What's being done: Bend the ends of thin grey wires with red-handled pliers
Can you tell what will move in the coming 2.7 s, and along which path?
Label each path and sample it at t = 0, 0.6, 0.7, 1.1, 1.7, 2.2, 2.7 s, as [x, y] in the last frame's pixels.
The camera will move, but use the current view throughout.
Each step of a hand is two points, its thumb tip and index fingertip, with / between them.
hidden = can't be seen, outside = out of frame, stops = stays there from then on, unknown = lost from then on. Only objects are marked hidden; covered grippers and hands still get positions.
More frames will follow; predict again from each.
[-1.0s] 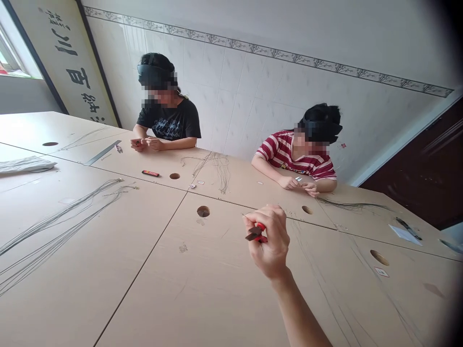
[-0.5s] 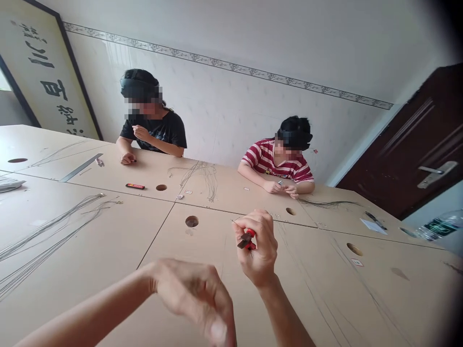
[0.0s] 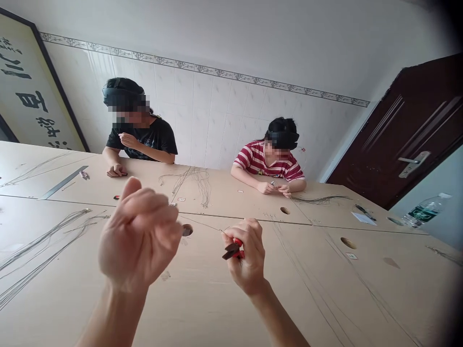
red-handled pliers: [234, 250] [230, 262] [234, 259] [247, 254] [237, 252] [235, 246] [227, 234]
thin grey wire: [203, 225] [215, 238] [218, 237] [219, 242] [207, 225] [223, 227] [218, 219]
right hand: [233, 236]/[226, 242] [231, 241]/[223, 246] [232, 240]/[226, 245] [245, 233]/[239, 240] [236, 237]/[229, 241] [235, 232]/[229, 235] [228, 222]/[221, 225]

